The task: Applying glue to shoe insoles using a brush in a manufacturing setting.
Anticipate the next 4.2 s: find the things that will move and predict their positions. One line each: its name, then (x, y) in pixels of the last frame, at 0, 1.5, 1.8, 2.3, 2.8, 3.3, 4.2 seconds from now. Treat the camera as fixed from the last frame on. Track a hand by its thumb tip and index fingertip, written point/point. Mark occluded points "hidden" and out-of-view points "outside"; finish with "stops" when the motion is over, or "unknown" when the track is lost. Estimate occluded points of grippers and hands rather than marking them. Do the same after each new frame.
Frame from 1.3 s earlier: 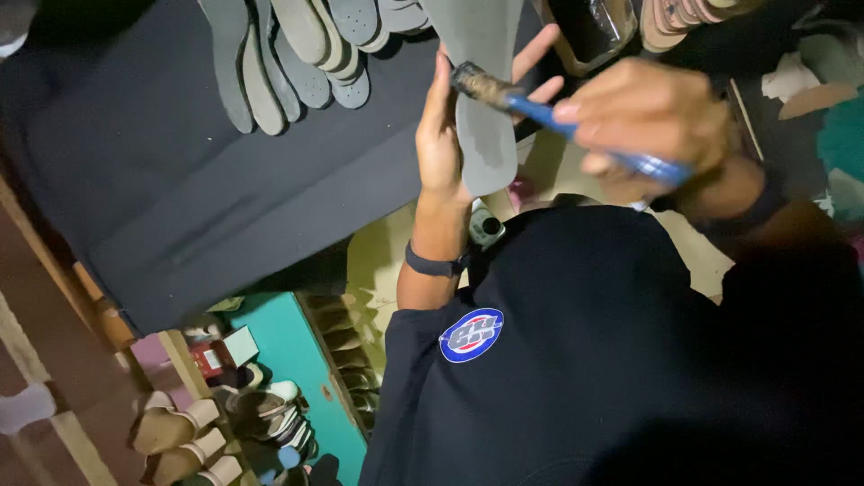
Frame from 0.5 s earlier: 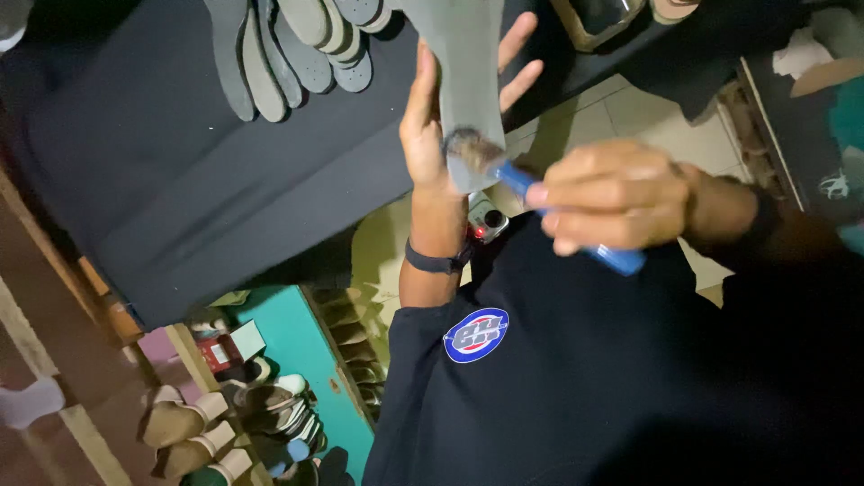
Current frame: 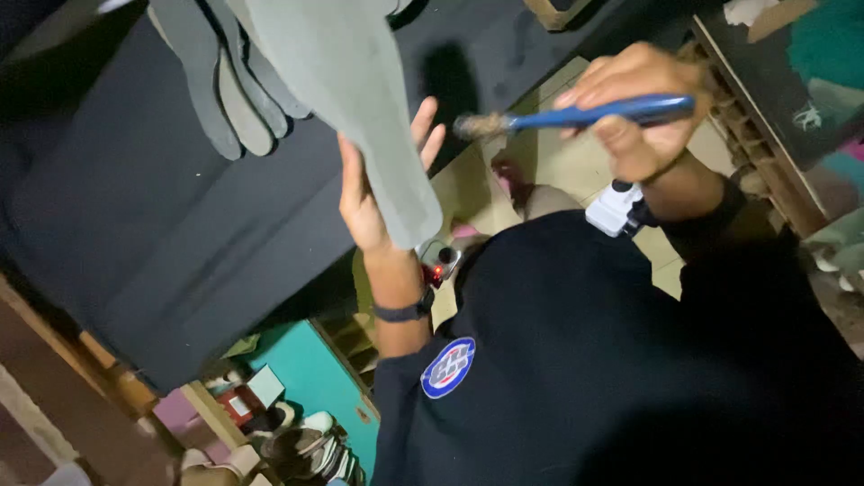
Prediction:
blue-handled glue brush: (574, 116) hidden (524, 28) (521, 10) (382, 86) hidden hidden
light grey insole: (354, 88) (237, 196) (242, 190) (239, 188) (214, 227) (129, 292) outside
left hand: (342, 144)/(363, 92) (230, 233)/(236, 199) (233, 227)/(246, 192) (233, 224)/(237, 190) (209, 261)/(203, 226) (130, 322)/(110, 300) outside
right hand: (592, 135)/(582, 114) (513, 17)/(515, 28) (513, 15)/(511, 15) (533, 10)/outside (349, 147)/(339, 136) (197, 307)/(155, 284) (22, 386)/(6, 384)

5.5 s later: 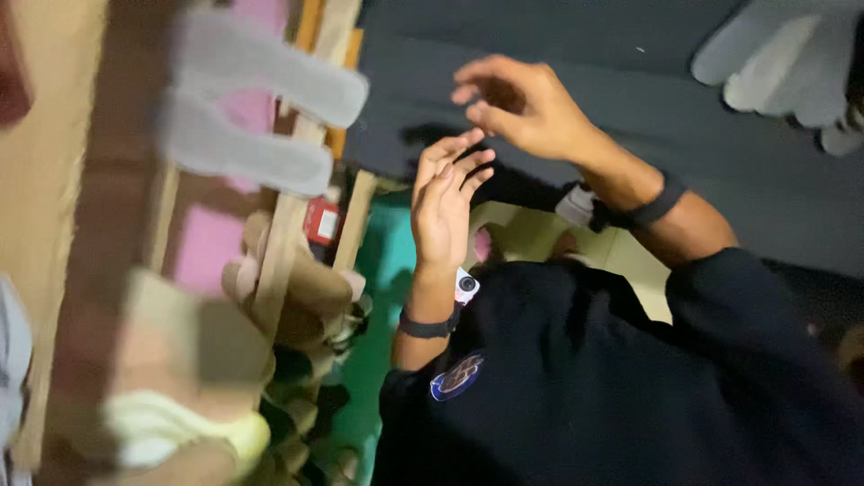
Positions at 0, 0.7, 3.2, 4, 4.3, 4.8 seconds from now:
left hand: (449, 167)/(461, 137) (731, 278)/(746, 267) outside outside outside outside
right hand: (474, 110)/(462, 80) outside outside outside outside outside

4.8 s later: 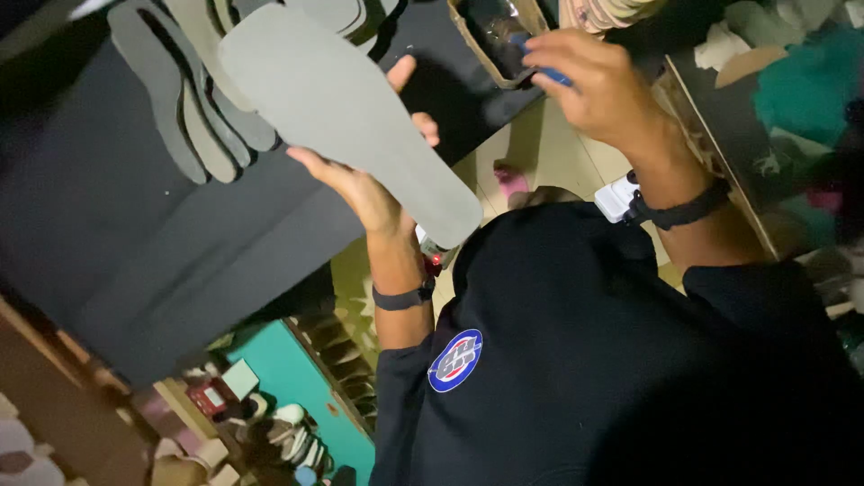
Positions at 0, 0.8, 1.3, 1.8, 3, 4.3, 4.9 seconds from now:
blue-handled glue brush: (540, 59) (572, 49) (580, 43) (595, 45) (505, 143) (532, 173) (527, 159)
light grey insole: (351, 119) (399, 108) (407, 119) (416, 126) (403, 145) (406, 148) (416, 152)
left hand: (288, 159)/(351, 61) (338, 133)/(419, 68) (344, 133)/(428, 74) (352, 138)/(440, 85) (346, 166)/(423, 106) (345, 160)/(419, 100) (352, 164)/(432, 105)
right hand: (535, 87)/(526, 69) (572, 60)/(574, 52) (577, 59)/(576, 47) (586, 70)/(588, 52) (478, 226)/(475, 219) (513, 232)/(512, 223) (518, 215)/(520, 206)

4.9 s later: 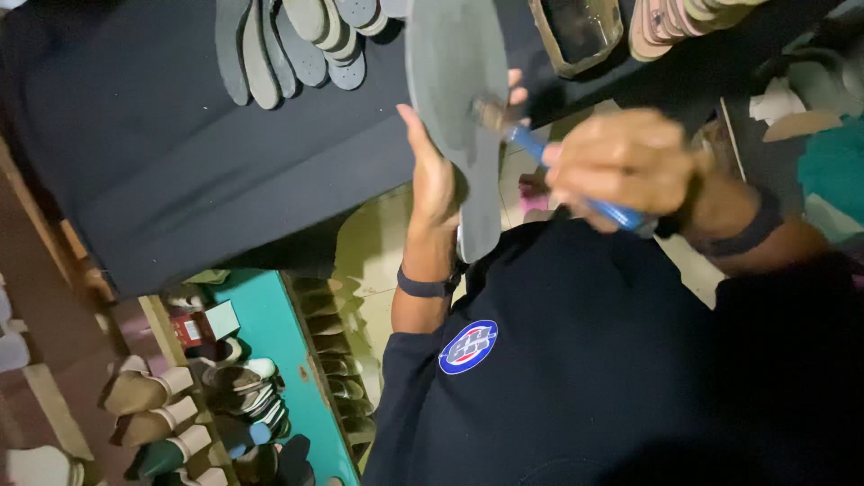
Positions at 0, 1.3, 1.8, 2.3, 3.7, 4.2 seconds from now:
blue-handled glue brush: (556, 162) (612, 98) (601, 150) (553, 204) (613, 116) (601, 175)
light grey insole: (463, 108) (467, 114) (475, 113) (454, 108) (486, 89) (478, 80)
left hand: (399, 105)/(488, 65) (399, 110)/(489, 70) (403, 109)/(498, 65) (394, 90)/(485, 50) (410, 82)/(513, 41) (410, 81)/(499, 41)
right hand: (556, 182)/(562, 168) (612, 128)/(619, 106) (599, 159)/(601, 141) (556, 221)/(560, 207) (606, 148)/(613, 117) (592, 194)/(596, 176)

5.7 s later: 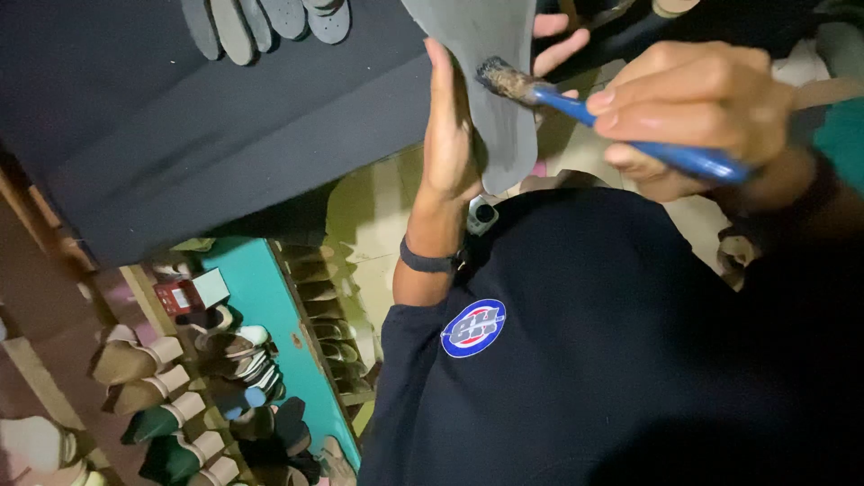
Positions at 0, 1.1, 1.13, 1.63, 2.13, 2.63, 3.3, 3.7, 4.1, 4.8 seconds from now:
blue-handled glue brush: (610, 124) (638, 137) (640, 121) (597, 205) (631, 140) (577, 156) (670, 65) (722, 14) outside outside
light grey insole: (486, 47) (532, 74) (544, 74) (525, 57) (477, 56) (220, 46) outside outside outside outside
left hand: (416, 47)/(521, 11) (406, 46)/(522, 13) (412, 47)/(529, 19) (384, 49)/(493, 3) (363, 61)/(466, 6) (287, 45)/outside (198, 38)/outside (203, 45)/(271, 1) (216, 41)/outside outside
right hand: (592, 158)/(605, 138) (637, 158)/(646, 141) (638, 143)/(651, 123) (602, 233)/(612, 214) (636, 159)/(636, 142) (516, 191)/(524, 176) (587, 153)/(591, 126) (622, 10)/(638, 4) (603, 6)/outside (615, 41)/(620, 22)

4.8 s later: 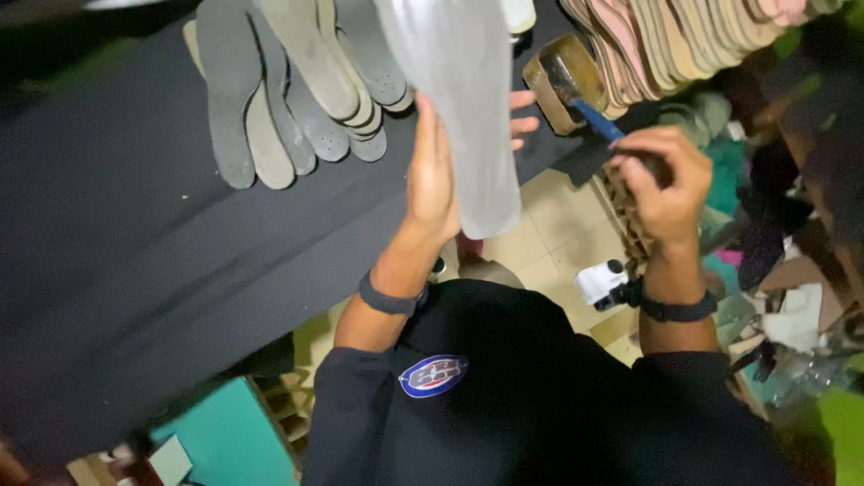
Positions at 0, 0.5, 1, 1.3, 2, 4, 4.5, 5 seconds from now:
blue-handled glue brush: (601, 124) (553, 112) stops
light grey insole: (466, 84) (564, 32) (451, 59) (197, 245) outside outside stops
left hand: (417, 95)/(506, 76) outside (373, 38)/(464, 6) (189, 269)/(188, 223) outside (247, 164)/(278, 144) (144, 113)/(178, 92) (144, 105)/(179, 87)
right hand: (624, 159)/(625, 147) (580, 150)/(551, 149) (538, 142)/(532, 159) (353, 218)/(364, 230) outside (369, 48)/(375, 30) unknown

